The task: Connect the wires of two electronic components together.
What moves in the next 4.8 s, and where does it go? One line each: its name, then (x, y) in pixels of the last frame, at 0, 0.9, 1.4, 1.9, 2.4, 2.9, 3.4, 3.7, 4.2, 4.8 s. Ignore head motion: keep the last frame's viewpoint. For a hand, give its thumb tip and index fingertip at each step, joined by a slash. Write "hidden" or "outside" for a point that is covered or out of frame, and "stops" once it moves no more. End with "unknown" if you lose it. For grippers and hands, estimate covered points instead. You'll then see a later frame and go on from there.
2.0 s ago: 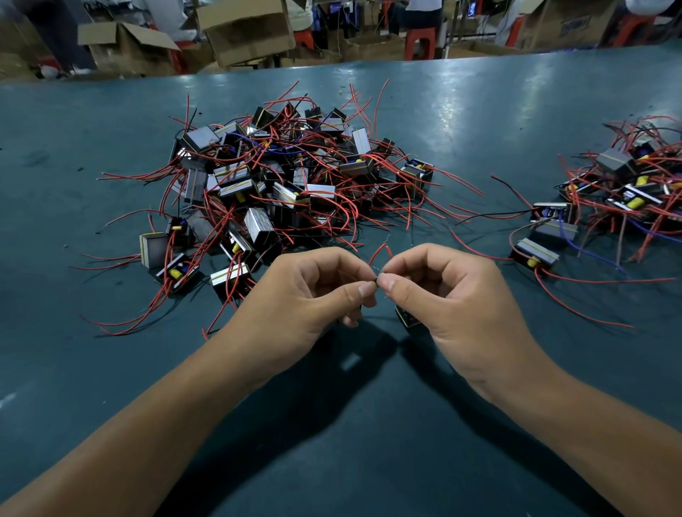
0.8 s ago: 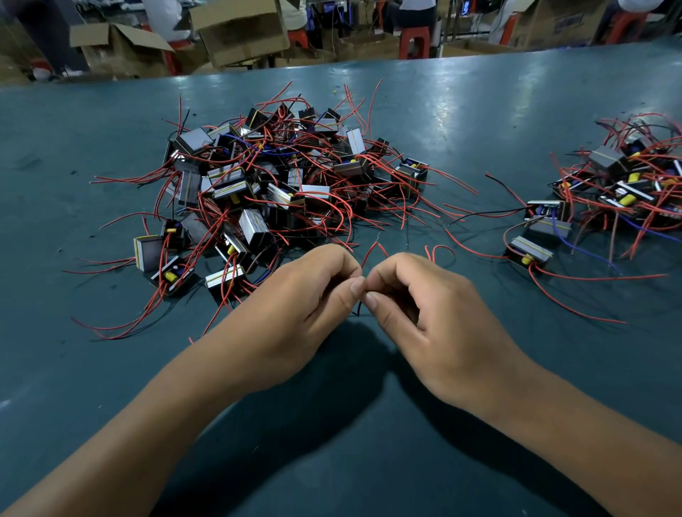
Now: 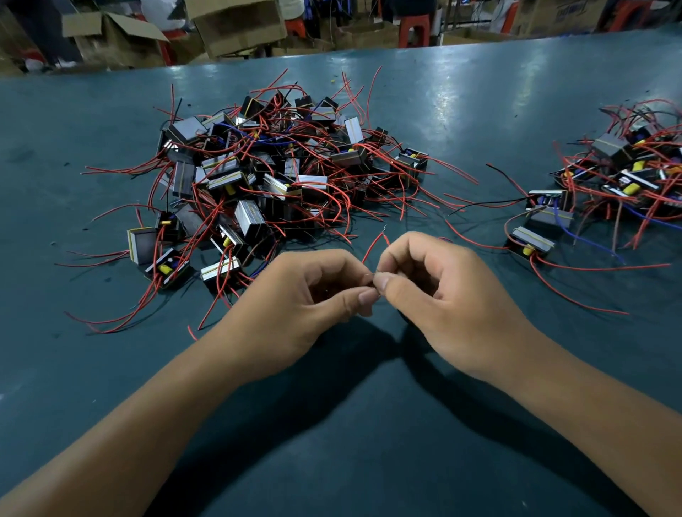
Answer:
black wired module with metal casing: hidden hidden hidden hidden hidden hidden (317, 319) (317, 315) (317, 309) (317, 301)
black wired module with metal casing: hidden hidden hidden hidden hidden hidden (420, 305) (405, 312) (399, 313) hidden
left hand: (378, 295)/(377, 301) (370, 294)/(379, 306) (369, 299)/(378, 304) (373, 290)/(375, 301) (372, 294)/(379, 302) (374, 292)/(376, 302) (353, 271)/(367, 276) (367, 278)/(372, 286) (370, 282)/(366, 282) (354, 275)/(349, 283)
right hand: (370, 276)/(380, 287) (384, 295)/(387, 285) (387, 297)/(389, 291) (395, 285)/(395, 280) (389, 292)/(394, 290) (393, 290)/(396, 289) (390, 252)/(392, 259) (379, 261)/(375, 266) (369, 267)/(374, 273) (362, 291)/(362, 294)

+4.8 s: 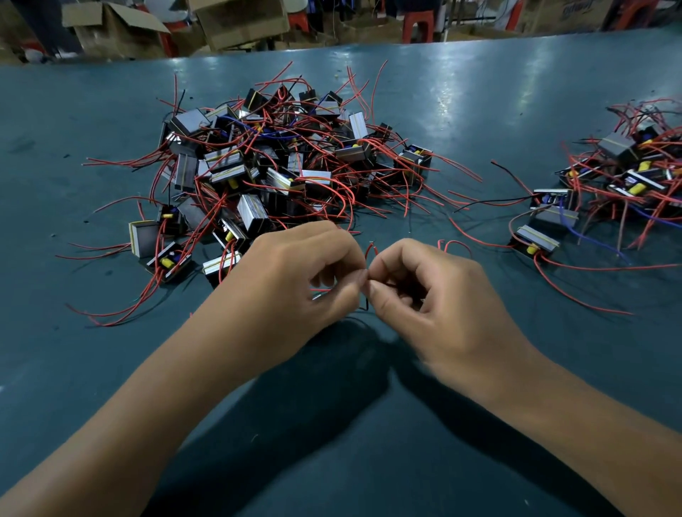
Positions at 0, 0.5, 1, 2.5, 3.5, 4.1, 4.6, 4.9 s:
left hand: (359, 271)/(354, 279) (371, 288)/(365, 287) (373, 288)/(368, 282) (366, 273)/(358, 284) (361, 279)/(356, 292) (356, 288)/(347, 312) (355, 292)/(359, 316) (353, 292)/(360, 316)
right hand: (366, 287)/(367, 290) (361, 285)/(370, 290) (376, 268)/(381, 275) (374, 286)/(377, 286) (374, 293)/(376, 294) stops

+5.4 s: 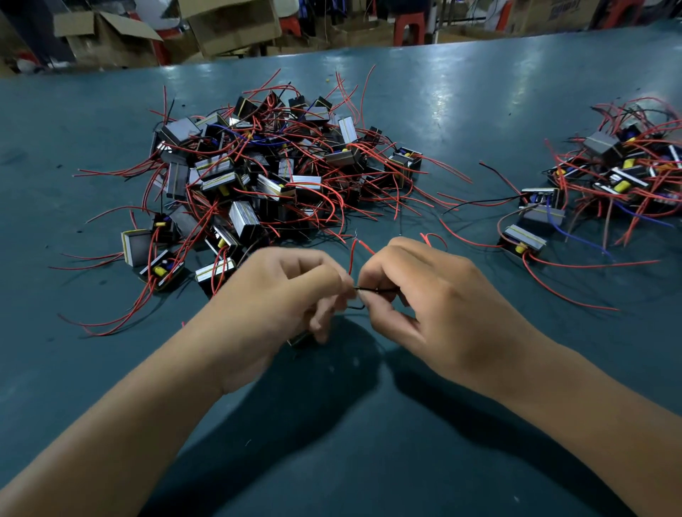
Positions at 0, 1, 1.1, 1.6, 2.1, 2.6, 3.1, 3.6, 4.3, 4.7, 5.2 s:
black wired module with metal casing: (299, 338) (308, 336) (308, 335) (311, 333) (310, 334) (309, 304) hidden hidden hidden hidden hidden
left hand: (349, 290)/(353, 303) (344, 278)/(345, 279) (343, 278)/(345, 277) (357, 277)/(352, 284) (358, 281)/(350, 283) (352, 287)/(352, 290) (334, 290)/(329, 313) (332, 289)/(325, 313) (338, 291)/(333, 313) (349, 283)/(337, 307) (344, 285)/(339, 306)
right hand: (370, 288)/(376, 290) (366, 295)/(371, 296) (365, 293)/(370, 296) (364, 291)/(367, 291) (363, 292)/(368, 292) (367, 292)/(375, 292) (360, 288)/(367, 295) (357, 291)/(366, 297) (361, 288)/(371, 295) stops

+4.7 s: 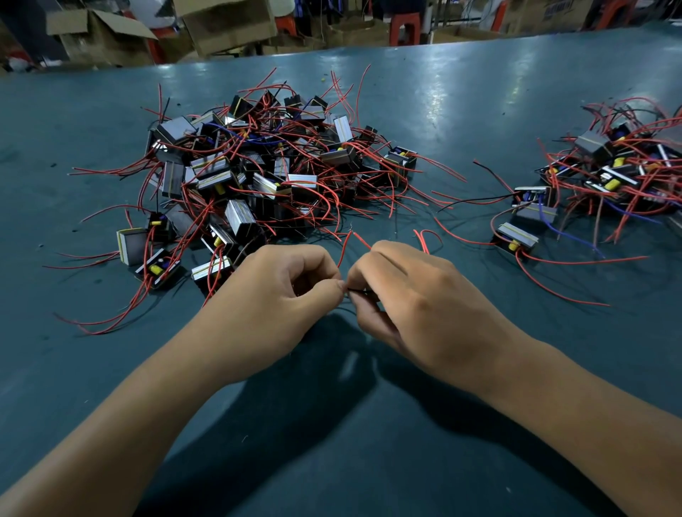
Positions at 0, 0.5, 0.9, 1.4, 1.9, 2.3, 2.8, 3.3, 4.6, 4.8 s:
black wired module with metal casing: hidden hidden hidden hidden hidden hidden hidden (303, 311) (397, 301) (432, 248)
black wired module with metal casing: hidden hidden hidden hidden hidden hidden hidden (407, 289) (411, 286) (454, 236)
left hand: (345, 280)/(333, 303) (339, 282)/(335, 302) (341, 285)/(333, 308) (340, 284)/(334, 305) (339, 294)/(338, 313) (366, 290)/(369, 295) (350, 278)/(348, 288) (323, 324)/(302, 298) (326, 286)/(347, 271) (329, 280)/(350, 263)
right hand: (358, 283)/(367, 286) (361, 282)/(370, 286) (360, 282)/(370, 288) (358, 284)/(367, 290) (356, 283)/(367, 292) (365, 273)/(370, 275) (369, 264)/(375, 270) (424, 282)/(387, 252) (380, 309)/(411, 280) (417, 263)/(445, 233)

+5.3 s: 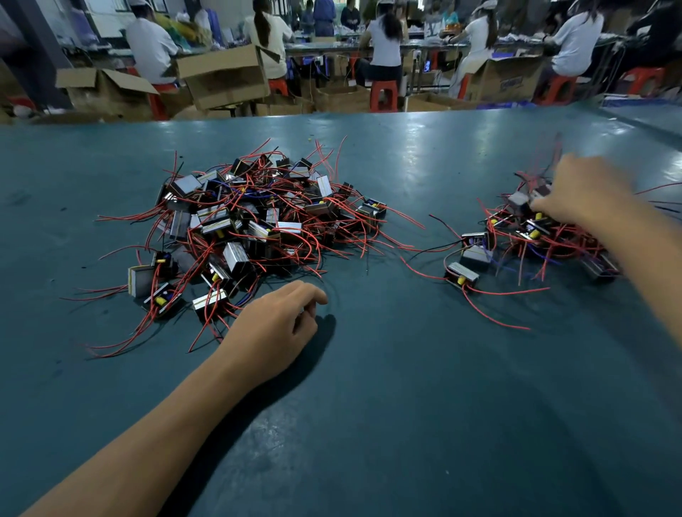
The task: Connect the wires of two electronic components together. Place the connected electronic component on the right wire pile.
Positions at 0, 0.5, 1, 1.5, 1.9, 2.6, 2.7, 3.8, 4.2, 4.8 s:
black wired module with metal casing: hidden hidden hidden (317, 203) (353, 169) (348, 331) (345, 331) (343, 329) (345, 328) (352, 335)
left hand: (308, 313)/(325, 301) (323, 315)/(342, 306) (332, 301)/(348, 294) (302, 280)/(314, 279) (291, 262)/(299, 259) (221, 270)/(212, 278) (230, 267)/(222, 275) (327, 341)/(317, 347) (324, 330)/(317, 335) (294, 289)/(294, 297)
right hand: (522, 205)/(569, 183) (501, 216)/(541, 206) (361, 191)/(368, 183) (315, 206)/(327, 187) (356, 168)/(369, 173) (358, 350)/(354, 315) (363, 336)/(363, 308) (350, 332)/(351, 316) (338, 331)/(333, 322) (333, 343)/(338, 338)

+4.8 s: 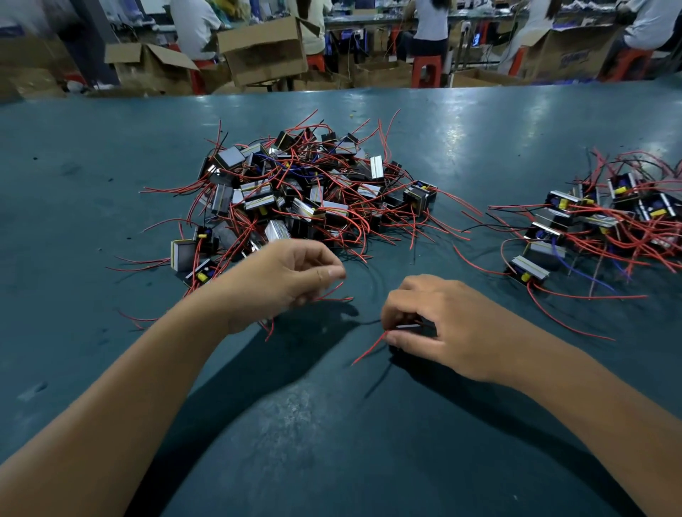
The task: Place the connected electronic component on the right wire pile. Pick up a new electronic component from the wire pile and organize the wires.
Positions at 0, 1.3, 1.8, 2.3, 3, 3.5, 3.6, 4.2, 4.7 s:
black wired module with metal casing: (410, 330) (436, 308) (436, 309) (436, 310) (446, 303) (450, 300) (450, 301) (457, 296) (458, 296)
black wired module with metal casing: hidden (256, 275) (235, 201) (251, 180) (336, 276) (305, 296) (305, 296) (321, 295) (330, 340)
black wired module with metal casing: hidden hidden hidden hidden hidden (332, 231) (333, 242) (283, 263) (252, 277)
left hand: (341, 273)/(340, 282) (273, 266)/(271, 244) (234, 193)/(254, 200) (248, 185)/(253, 143) (352, 301)/(327, 273) (330, 246)/(339, 230) (330, 247)/(345, 241) (349, 314)/(312, 284) (346, 374)/(309, 324)
right hand: (382, 336)/(388, 331) (404, 316)/(410, 315) (405, 316)/(410, 315) (402, 316)/(412, 313) (411, 310)/(417, 307) (416, 307)/(425, 304) (416, 307)/(425, 304) (423, 303)/(432, 302) (428, 304)/(439, 295)

